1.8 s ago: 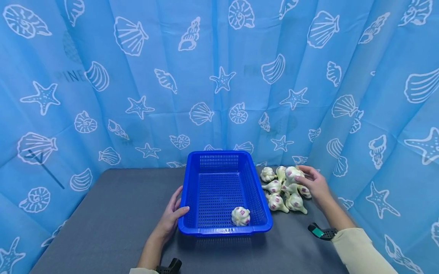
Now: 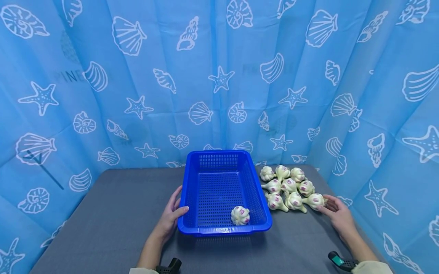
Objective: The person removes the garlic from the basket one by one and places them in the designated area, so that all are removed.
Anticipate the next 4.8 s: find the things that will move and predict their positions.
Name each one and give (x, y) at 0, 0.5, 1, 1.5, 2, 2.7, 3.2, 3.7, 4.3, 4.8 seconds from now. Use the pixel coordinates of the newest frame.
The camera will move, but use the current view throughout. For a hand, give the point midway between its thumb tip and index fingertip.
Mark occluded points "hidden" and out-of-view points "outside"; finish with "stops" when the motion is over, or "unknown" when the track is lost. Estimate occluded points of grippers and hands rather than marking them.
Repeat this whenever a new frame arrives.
white garlic bulb: (240, 215) (240, 215) (240, 215) (240, 215) (240, 215) (240, 215) (240, 215) (240, 215) (237, 219) (231, 219)
right hand: (324, 201) (323, 201) (325, 196) (315, 187) (295, 179) (261, 174) (238, 184) (230, 201) (229, 217) (231, 222)

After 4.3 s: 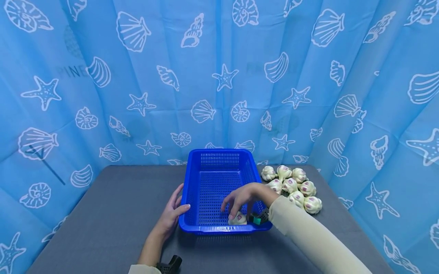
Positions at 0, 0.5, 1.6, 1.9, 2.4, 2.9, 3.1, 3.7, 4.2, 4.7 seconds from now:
white garlic bulb: (238, 218) (233, 218) (226, 205) (227, 199) (235, 186) (251, 177) (258, 175) (280, 188) (287, 208) hidden
right hand: (230, 216) (232, 221) (226, 203) (228, 195) (237, 181) (254, 171) (261, 169) (285, 182) (290, 202) unknown

